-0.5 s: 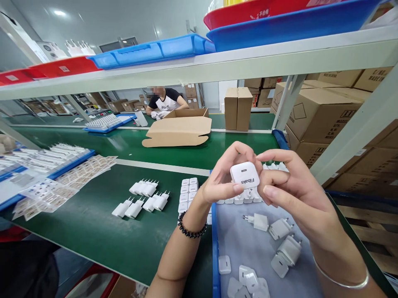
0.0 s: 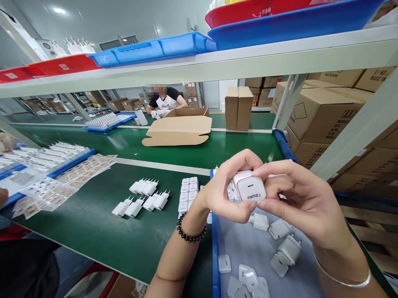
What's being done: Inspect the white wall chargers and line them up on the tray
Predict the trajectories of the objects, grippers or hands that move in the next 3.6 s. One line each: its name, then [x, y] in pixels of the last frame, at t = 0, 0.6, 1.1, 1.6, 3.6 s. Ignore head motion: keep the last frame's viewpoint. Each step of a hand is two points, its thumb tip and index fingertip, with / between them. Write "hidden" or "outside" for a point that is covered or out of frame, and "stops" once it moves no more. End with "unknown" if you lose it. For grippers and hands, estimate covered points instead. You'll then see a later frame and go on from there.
white square charger faceplate: [252, 190] [250, 197] [251, 189] [257, 179] hidden
left hand: [267, 217]/[252, 182] [255, 216]/[253, 193] [267, 205]/[250, 188] [262, 186]/[256, 174] [289, 201]/[270, 186]
right hand: [255, 196]/[252, 179] [254, 205]/[250, 192] [255, 185]/[258, 191] [253, 192]/[250, 173] outside

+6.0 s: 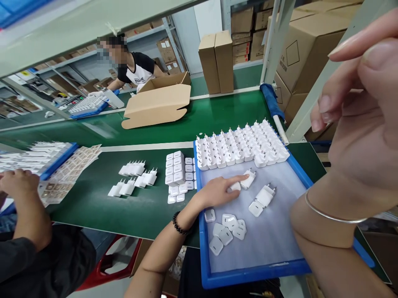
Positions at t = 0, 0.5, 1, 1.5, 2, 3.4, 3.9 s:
white wall charger: [235, 188] [210, 179] [186, 185] [178, 161] [211, 123] [200, 129] [203, 131]
white square charger faceplate: [210, 215] [210, 215] [206, 203] [200, 187] [245, 105] [212, 133] [212, 133]
left hand: [239, 193]/[249, 179] [219, 192]/[218, 174] [199, 187]/[190, 178] [194, 163]/[184, 155] [222, 129]/[210, 115] [207, 145]/[215, 120] [212, 140]/[219, 127]

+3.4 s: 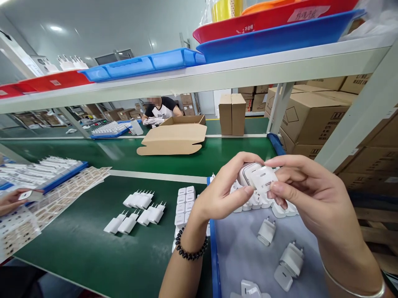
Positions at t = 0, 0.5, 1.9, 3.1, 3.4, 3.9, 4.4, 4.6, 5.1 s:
white wall charger: [250, 175] [252, 176] [256, 178] [256, 180] [256, 180] [255, 181] [256, 186] [250, 184] [254, 176]
white square charger faceplate: [264, 181] [262, 180] [266, 183] [262, 183] [261, 183] [259, 184] [258, 189] [253, 188] [257, 177]
left hand: [262, 193]/[263, 169] [265, 188]/[265, 174] [268, 190]/[270, 180] [269, 185]/[268, 182] [269, 180]/[267, 180] [275, 186]/[268, 182] [280, 190]/[272, 190] [275, 186]/[266, 186] [269, 197]/[261, 171]
right hand: [267, 181]/[265, 167] [265, 182]/[262, 172] [268, 181]/[266, 173] [264, 182]/[266, 165] [263, 182]/[272, 167] [264, 186]/[275, 175] [270, 194]/[279, 187] [261, 192]/[273, 185] [263, 187]/[264, 171]

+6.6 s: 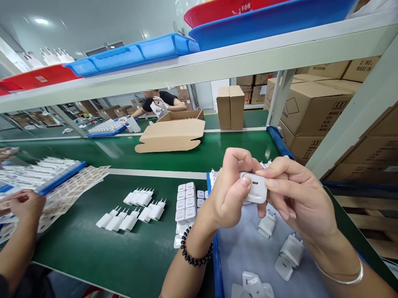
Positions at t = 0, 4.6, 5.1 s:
white wall charger: [292, 250] [292, 250] [302, 245]
white square charger faceplate: [284, 267] [280, 262] [310, 279]
left hand: [257, 181]/[250, 171] [288, 277]/[277, 266] [313, 283]/[312, 278]

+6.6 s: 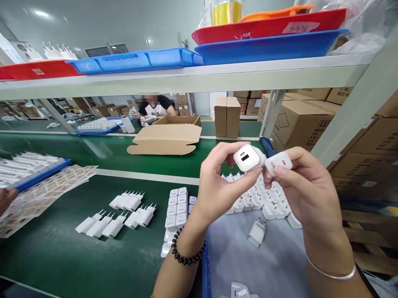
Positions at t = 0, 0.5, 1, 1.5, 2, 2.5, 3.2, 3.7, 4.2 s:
white wall charger: [248, 158] [252, 173] [257, 178] [257, 184] [256, 186] [257, 187] [258, 188] [256, 190] [256, 192]
white square charger faceplate: [279, 163] [298, 164] [279, 185] [275, 190] [272, 189] [273, 191] [272, 192] [270, 193] [269, 196]
left hand: [259, 169]/[252, 150] [278, 194]/[257, 166] [275, 203]/[268, 171] [276, 209]/[272, 181] [275, 216]/[272, 183] [277, 218]/[274, 183] [279, 220]/[276, 184] [278, 221]/[275, 186] [275, 224]/[274, 191]
right hand: [271, 166]/[275, 169] [297, 164]/[292, 170] [279, 184]/[279, 172] [276, 188]/[274, 176] [273, 188]/[270, 178] [272, 189]/[269, 180] [273, 186]/[274, 172] [268, 186]/[270, 176] [265, 190]/[268, 177]

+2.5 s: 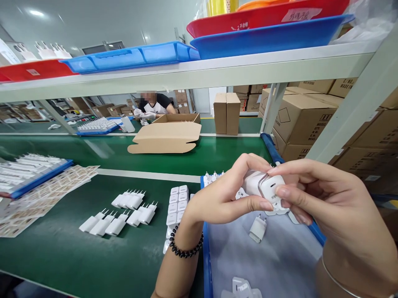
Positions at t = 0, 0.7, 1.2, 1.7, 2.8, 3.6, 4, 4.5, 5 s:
white wall charger: [256, 184] [258, 185] [256, 187] [256, 189] [261, 186] [260, 180] [259, 178] [256, 175] [250, 173]
white square charger faceplate: [272, 188] [272, 189] [269, 191] [268, 194] [272, 191] [266, 182] [264, 179] [258, 177] [252, 176]
left hand: [277, 216]/[273, 180] [278, 218]/[275, 181] [278, 219]/[274, 183] [274, 221]/[274, 189] [285, 227]/[274, 186] [274, 202]/[270, 180] [275, 199]/[266, 176] [269, 194]/[261, 166] [272, 195]/[253, 167]
right hand: [272, 186]/[268, 177] [272, 183]/[273, 168] [267, 184]/[270, 173] [264, 187]/[267, 174] [274, 181]/[278, 176] [270, 176]/[276, 172] [267, 175]/[277, 169] [275, 162]/[265, 163] [274, 157]/[260, 165]

